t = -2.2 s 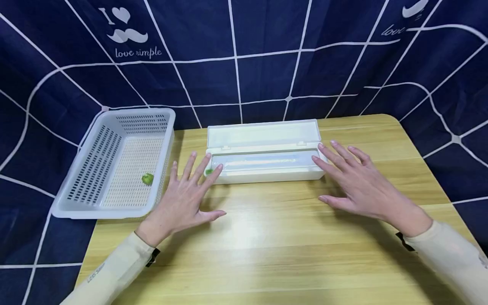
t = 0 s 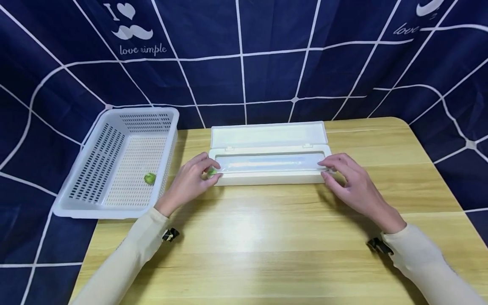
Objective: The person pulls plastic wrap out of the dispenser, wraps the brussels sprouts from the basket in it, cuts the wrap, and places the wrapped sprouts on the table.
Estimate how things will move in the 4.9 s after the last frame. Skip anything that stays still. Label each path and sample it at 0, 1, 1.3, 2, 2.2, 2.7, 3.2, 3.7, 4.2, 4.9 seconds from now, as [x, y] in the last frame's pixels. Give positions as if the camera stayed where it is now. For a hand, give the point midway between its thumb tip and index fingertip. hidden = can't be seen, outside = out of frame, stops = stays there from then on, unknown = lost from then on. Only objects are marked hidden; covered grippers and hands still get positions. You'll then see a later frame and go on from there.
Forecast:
left hand: [226, 173] [228, 172] [226, 171] [232, 171] [231, 171] [230, 169] [234, 167] [236, 169] [236, 163] [231, 165]
right hand: [331, 170] [330, 169] [328, 169] [326, 170] [327, 168] [332, 163] [332, 156] [330, 152] [328, 153] [330, 156]

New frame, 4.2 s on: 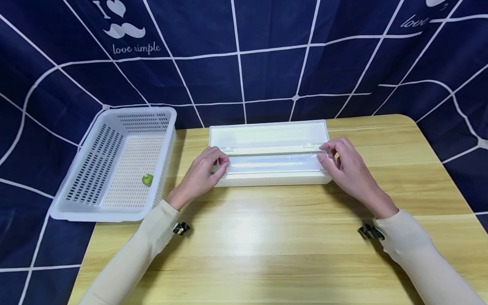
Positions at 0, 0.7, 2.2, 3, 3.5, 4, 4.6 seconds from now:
left hand: [234, 165] [229, 166] [222, 158] [220, 154] stops
right hand: [330, 153] [332, 156] [335, 150] [337, 145] [339, 142] stops

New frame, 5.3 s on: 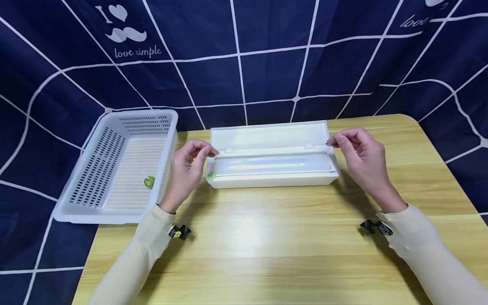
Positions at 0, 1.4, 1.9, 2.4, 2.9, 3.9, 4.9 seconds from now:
left hand: [216, 149] [210, 143] [209, 141] [207, 139] [206, 137] [201, 137] [196, 138]
right hand: [347, 139] [355, 132] [358, 130] [361, 128] [363, 126] [369, 123] [377, 122]

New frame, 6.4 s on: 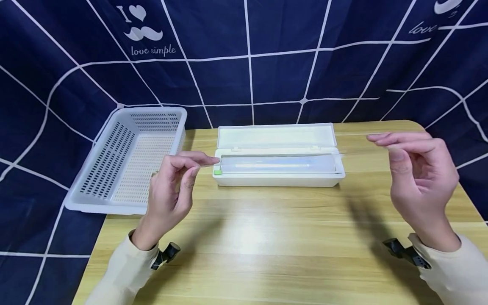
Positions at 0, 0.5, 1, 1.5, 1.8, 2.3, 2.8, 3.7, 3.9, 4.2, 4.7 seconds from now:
clear plastic wrap sheet: [285, 158] [288, 170] [288, 183] [285, 193] [286, 197] [283, 204] [280, 209] [279, 214] stops
left hand: [203, 167] [204, 186] [211, 211] [223, 222] [228, 227] [230, 233] [231, 240] [228, 250] [228, 250] [227, 251] [230, 257]
right hand: [403, 144] [406, 160] [405, 183] [398, 194] [393, 204] [376, 231] [361, 245] [352, 257] [350, 255] [347, 252] [353, 257]

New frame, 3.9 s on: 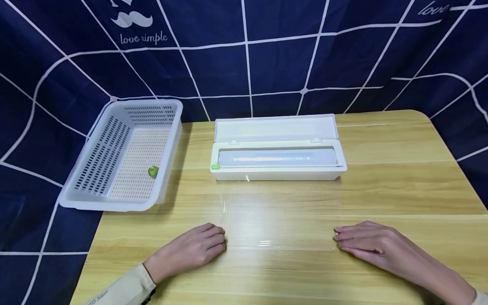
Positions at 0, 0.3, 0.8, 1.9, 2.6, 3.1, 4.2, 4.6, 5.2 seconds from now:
left hand: [227, 246] [226, 248] [229, 254] [224, 250] [222, 255] [219, 257] [222, 235] [209, 207] [184, 178]
right hand: [352, 251] [349, 248] [355, 253] [360, 257] [360, 256] [358, 254] [360, 225] [360, 205] [356, 179]

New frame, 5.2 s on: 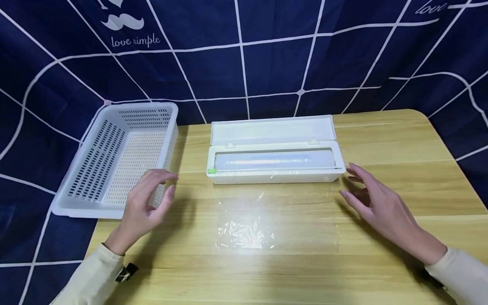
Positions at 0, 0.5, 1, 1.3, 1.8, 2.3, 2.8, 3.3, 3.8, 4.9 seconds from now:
left hand: [179, 184] [166, 173] [154, 168] [146, 169] [137, 165] [136, 162] [145, 161] [149, 166] [155, 173] [155, 177]
right hand: [355, 181] [351, 170] [346, 171] [343, 170] [340, 168] [340, 169] [341, 169] [342, 168] [342, 165] [343, 164]

